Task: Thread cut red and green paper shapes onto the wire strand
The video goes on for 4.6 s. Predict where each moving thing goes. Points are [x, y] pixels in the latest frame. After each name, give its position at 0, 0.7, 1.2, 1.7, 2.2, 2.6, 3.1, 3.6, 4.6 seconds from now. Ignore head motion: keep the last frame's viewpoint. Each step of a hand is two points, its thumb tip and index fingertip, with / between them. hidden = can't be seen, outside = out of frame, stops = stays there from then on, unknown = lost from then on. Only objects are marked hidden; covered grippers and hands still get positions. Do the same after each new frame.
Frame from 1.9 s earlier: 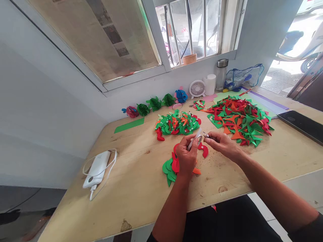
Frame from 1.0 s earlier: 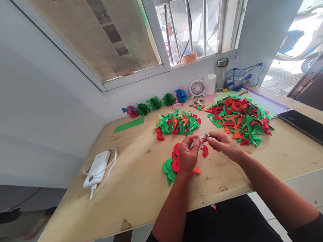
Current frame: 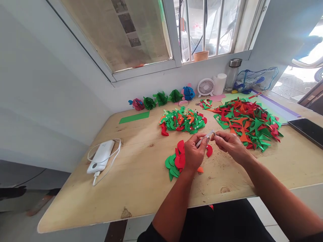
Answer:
thread snips with blue-grey handle: [215, 134] [217, 134] [221, 136] [221, 136] [228, 128] [237, 124] [239, 135] [228, 139] [217, 138]
thin roll of tape: [203, 139] [204, 139] [205, 139] [205, 139] [205, 138] [206, 134] [218, 135] stops
left hand: [209, 138]/[207, 137] [209, 138]/[208, 138] [209, 140]/[208, 137] [208, 139]/[208, 138] [207, 139]/[208, 135] [216, 140]/[217, 130] [225, 140]/[228, 137] [209, 136]/[211, 133] [205, 135]/[206, 133]
right hand: [213, 138]/[212, 143] [213, 136]/[215, 142] [213, 135]/[216, 139] [213, 135]/[217, 140] [220, 129]/[224, 135] [233, 122]/[232, 131] [234, 123]/[231, 131] [227, 127]/[217, 135] [211, 139]/[213, 135]

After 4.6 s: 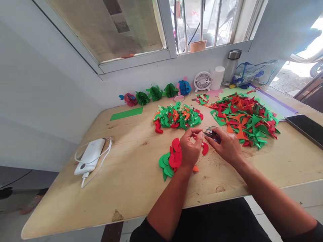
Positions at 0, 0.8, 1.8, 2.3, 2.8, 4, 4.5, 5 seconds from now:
thread snips with blue-grey handle: [213, 136] [212, 136] [214, 134] [217, 132] [221, 138] hidden hidden hidden
left hand: [201, 133]/[202, 132] [204, 135]/[205, 133] [201, 133]/[201, 133] [197, 131]/[197, 132] [199, 131]/[198, 133] [203, 134]/[203, 134] [197, 141]/[198, 137] [195, 140]/[197, 141]
right hand: [207, 137]/[209, 133] [207, 137]/[208, 134] [209, 135]/[212, 132] [213, 134]/[216, 133] [217, 140]/[221, 139] [206, 133]/[208, 136] [207, 133]/[205, 134] [207, 134]/[206, 134]

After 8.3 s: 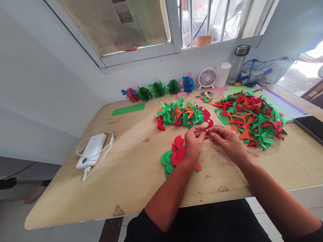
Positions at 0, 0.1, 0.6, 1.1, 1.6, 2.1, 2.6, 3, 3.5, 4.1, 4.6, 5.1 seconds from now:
left hand: [210, 130]/[206, 129] [209, 130]/[206, 129] [208, 132]/[206, 130] [205, 132]/[205, 130] [202, 132]/[203, 131] [199, 130]/[199, 129] [202, 130]/[201, 129] [204, 131]/[204, 129] [204, 130]/[204, 131] [201, 131]/[201, 131] [202, 127]/[202, 129] [208, 130]/[208, 131]

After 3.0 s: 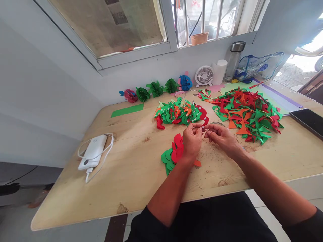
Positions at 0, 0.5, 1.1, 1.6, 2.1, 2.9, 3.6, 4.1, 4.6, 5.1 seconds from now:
chain of red paper crescents: [204, 120] [205, 119] [206, 118] [202, 122] [210, 121] [205, 123] [200, 128] [200, 128] [202, 128] [199, 128]
right hand: [205, 132]/[203, 130] [205, 133]/[203, 131] [205, 133]/[201, 131] [208, 128]/[206, 125] [209, 127]/[210, 130] [207, 131]/[209, 136] [207, 129]/[209, 138] [209, 128]/[210, 136] [210, 129]/[209, 131] [211, 127]/[208, 129]

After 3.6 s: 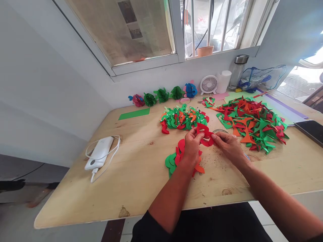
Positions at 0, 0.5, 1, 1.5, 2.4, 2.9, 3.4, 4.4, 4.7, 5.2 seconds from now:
short red paper crescent strip: hidden hidden hidden [214, 135] [217, 157] [214, 157] [212, 158] [207, 162] stops
left hand: [206, 133]/[204, 129] [206, 131]/[205, 130] [206, 129]/[205, 131] [203, 130]/[202, 130] [202, 132]/[201, 127] [198, 130]/[198, 127] [197, 129]/[196, 126] [203, 132]/[202, 128] stops
right hand: [211, 135]/[214, 144] [214, 135]/[214, 143] [214, 136]/[213, 138] [216, 134]/[212, 136] [214, 135]/[212, 138] [209, 152]/[209, 150] [209, 165]/[205, 172] [226, 135]/[224, 136] stops

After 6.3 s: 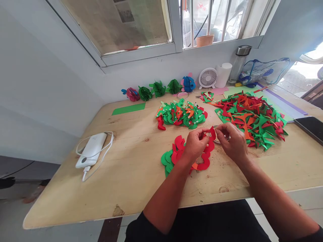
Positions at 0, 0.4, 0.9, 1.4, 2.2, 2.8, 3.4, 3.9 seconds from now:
right hand: [218, 131]/[218, 134] [216, 131]/[217, 135] [214, 132]/[215, 135] [214, 133]/[212, 134] [212, 135]/[214, 135] [213, 133]/[214, 135] stops

